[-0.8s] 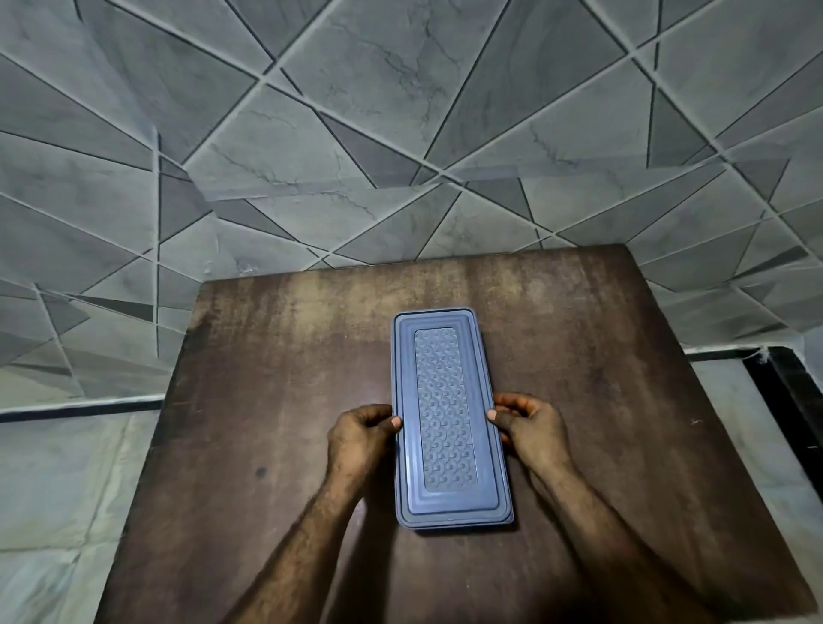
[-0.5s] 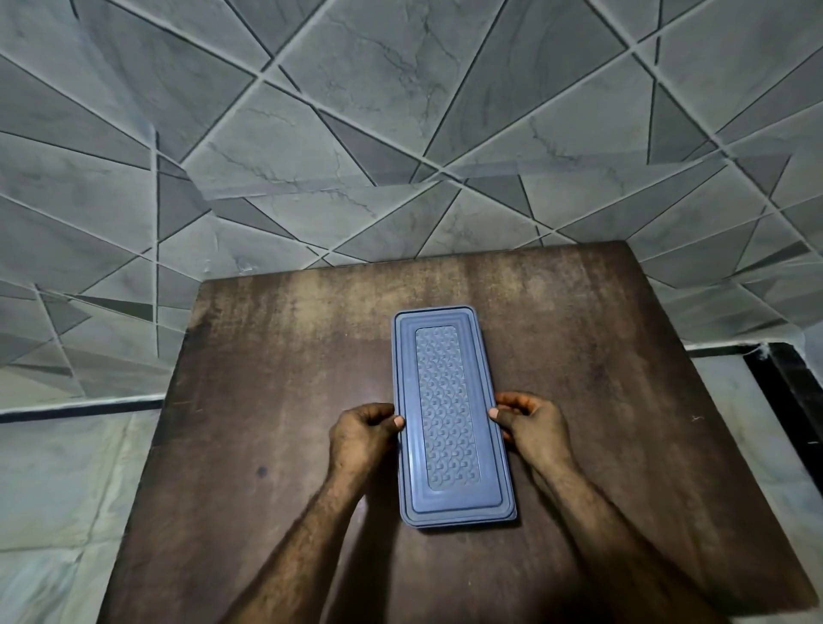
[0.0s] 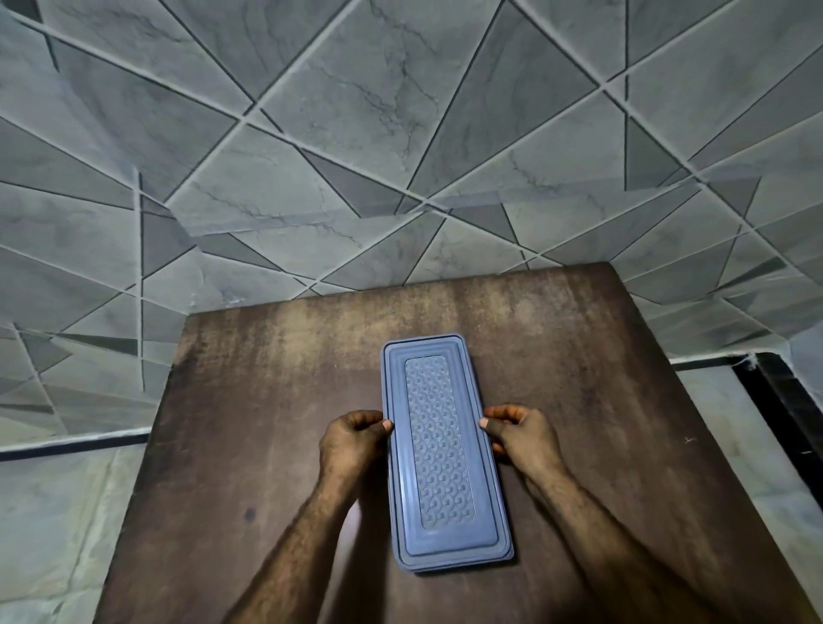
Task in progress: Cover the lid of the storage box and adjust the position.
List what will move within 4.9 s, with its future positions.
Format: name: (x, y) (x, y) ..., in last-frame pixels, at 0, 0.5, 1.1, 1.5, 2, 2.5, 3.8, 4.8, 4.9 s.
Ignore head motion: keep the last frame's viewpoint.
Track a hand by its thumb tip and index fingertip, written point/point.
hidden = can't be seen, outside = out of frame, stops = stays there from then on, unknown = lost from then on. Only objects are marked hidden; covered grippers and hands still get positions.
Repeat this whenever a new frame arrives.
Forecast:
left hand: (389, 423)/(390, 419) (391, 360)/(392, 367) (395, 343)/(396, 347) (393, 343)/(392, 342) (391, 370)/(391, 369) (391, 391)/(391, 389) (393, 440)/(394, 441) (399, 499)/(401, 500) (398, 499)/(400, 500)
right hand: (479, 421)/(481, 415) (465, 359)/(468, 361) (451, 323)/(454, 338) (455, 332)/(458, 339) (462, 361)/(464, 362) (464, 379)/(468, 384) (473, 423)/(478, 431) (485, 477)/(487, 480) (485, 479)/(488, 481)

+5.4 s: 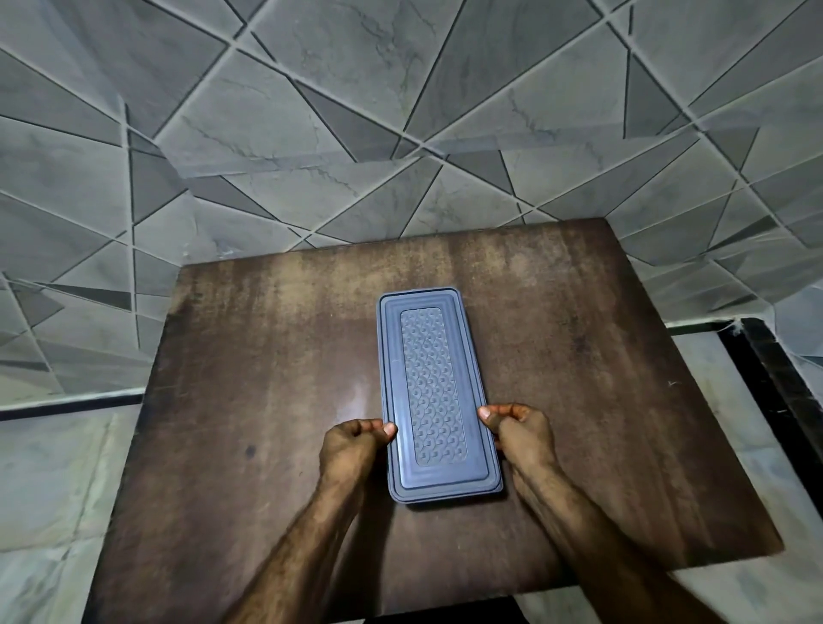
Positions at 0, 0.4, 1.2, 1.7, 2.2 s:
left hand: (396, 427)/(391, 431) (400, 466)/(392, 463) (406, 491)/(388, 479) (405, 460)/(388, 448) (400, 430)/(383, 423)
right hand: (477, 409)/(480, 410) (482, 450)/(489, 444) (482, 465)/(493, 460) (474, 457)/(491, 444) (480, 423)/(488, 414)

